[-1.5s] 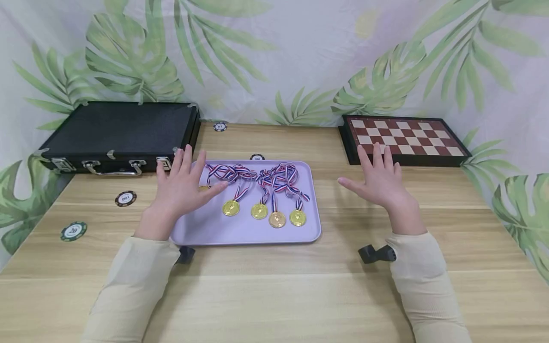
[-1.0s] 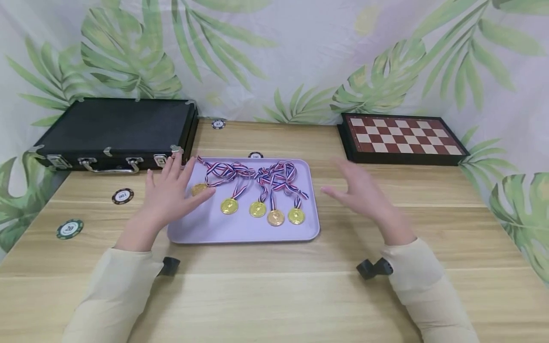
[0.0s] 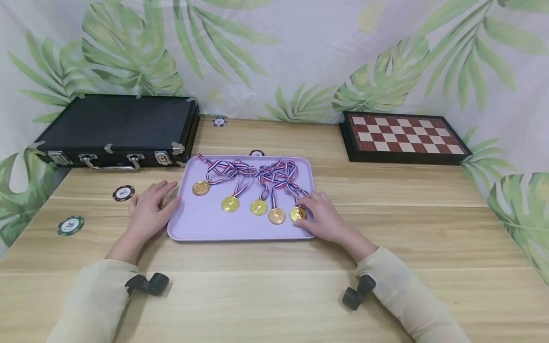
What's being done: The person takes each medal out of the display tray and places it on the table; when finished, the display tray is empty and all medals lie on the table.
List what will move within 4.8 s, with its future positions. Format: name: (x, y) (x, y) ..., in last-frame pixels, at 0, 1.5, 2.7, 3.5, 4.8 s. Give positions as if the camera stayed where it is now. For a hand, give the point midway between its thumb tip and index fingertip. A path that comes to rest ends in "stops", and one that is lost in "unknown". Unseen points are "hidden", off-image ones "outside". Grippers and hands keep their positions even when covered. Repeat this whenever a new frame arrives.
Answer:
gold medal with striped ribbon: (298, 214) (349, 143) (327, 199) (326, 210) (326, 210)
bronze medal with striped ribbon: (276, 216) (276, 216) (276, 216) (278, 215) (393, 124)
right hand: (284, 214) (334, 144) (305, 202) (266, 214) (378, 120)

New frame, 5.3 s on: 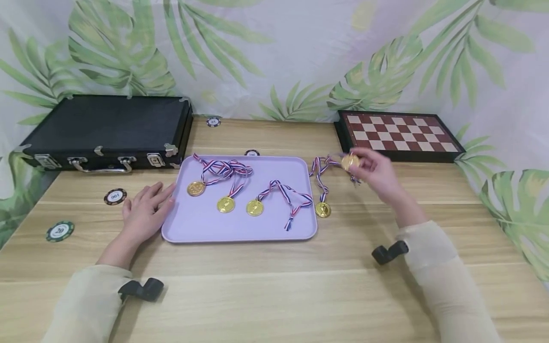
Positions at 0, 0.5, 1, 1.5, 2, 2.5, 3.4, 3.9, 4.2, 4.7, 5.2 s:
bronze medal with striped ribbon: (350, 163) (343, 205) (341, 208) stops
gold medal with striped ribbon: (255, 208) (255, 208) (255, 208) (255, 208) (255, 209) (252, 213) (357, 162) (381, 128) (363, 165) (362, 203) (360, 206)
right hand: (340, 159) (330, 202) (329, 203) (265, 197) (245, 206) (242, 209) (347, 159) (370, 127) (354, 162) (350, 200) (344, 194)

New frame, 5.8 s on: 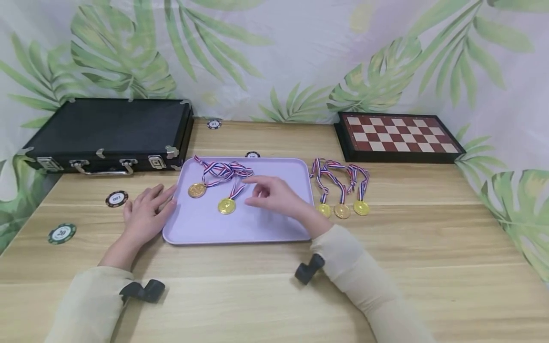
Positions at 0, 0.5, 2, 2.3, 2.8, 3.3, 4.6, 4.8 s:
gold medal with striped ribbon: (226, 207) (226, 207) (362, 155) (398, 144) (383, 152) (382, 198) (382, 207) (382, 207)
right hand: (236, 191) (215, 206) (349, 153) (383, 140) (371, 150) (368, 194) (222, 178) (190, 190)

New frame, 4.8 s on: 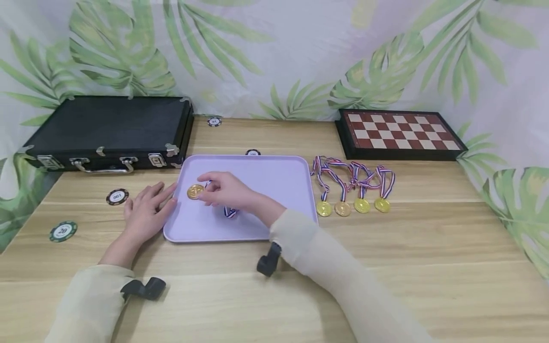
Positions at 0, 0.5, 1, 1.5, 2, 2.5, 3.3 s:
bronze medal with striped ribbon: (196, 191) (195, 193) (197, 196) (219, 198) (303, 170) (395, 144) hidden
right hand: (191, 188) (184, 190) (184, 194) (206, 194) (292, 170) (380, 143) unknown

